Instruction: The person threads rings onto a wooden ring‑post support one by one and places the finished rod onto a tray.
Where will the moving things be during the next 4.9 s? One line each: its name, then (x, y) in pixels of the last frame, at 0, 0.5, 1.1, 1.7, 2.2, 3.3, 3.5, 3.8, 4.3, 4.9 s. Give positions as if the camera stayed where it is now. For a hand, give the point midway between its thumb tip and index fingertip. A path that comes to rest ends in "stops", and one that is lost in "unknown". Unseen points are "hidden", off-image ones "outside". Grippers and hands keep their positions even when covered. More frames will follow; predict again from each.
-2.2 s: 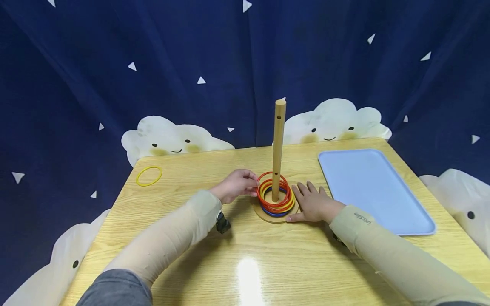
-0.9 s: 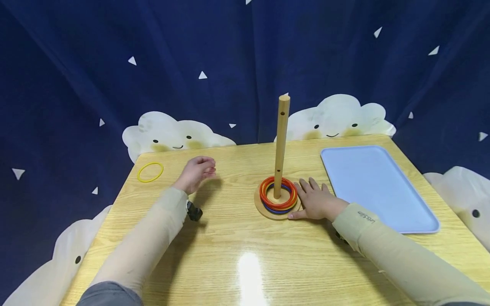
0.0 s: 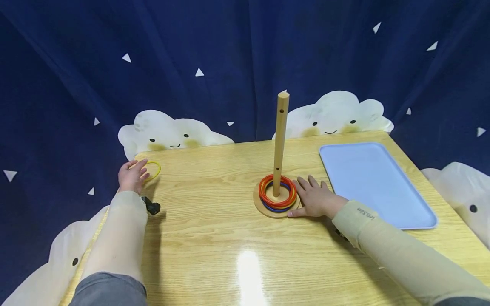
yellow ring: (149, 172) (149, 172) (167, 184) (175, 183) hidden (249, 98) (259, 89) (274, 93) (278, 125) (277, 179)
left hand: (145, 159) (141, 173) (156, 185) (164, 185) unknown

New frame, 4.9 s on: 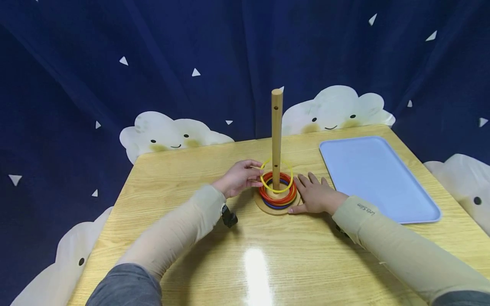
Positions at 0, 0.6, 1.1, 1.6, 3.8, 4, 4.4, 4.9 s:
yellow ring: (276, 176) (277, 186) (280, 190) (280, 190) (253, 181) (244, 174) (243, 173) (247, 184)
wooden ring post with stacked rings: (276, 164) (276, 164) (276, 164) (276, 164) (242, 154) (233, 148) (230, 147) (236, 157)
light blue tray: (374, 177) (374, 177) (374, 177) (374, 177) hidden (316, 189) (272, 192) (262, 200)
left hand: (265, 169) (265, 178) (250, 184) (269, 161) (241, 144) (232, 139) (229, 137) (237, 148)

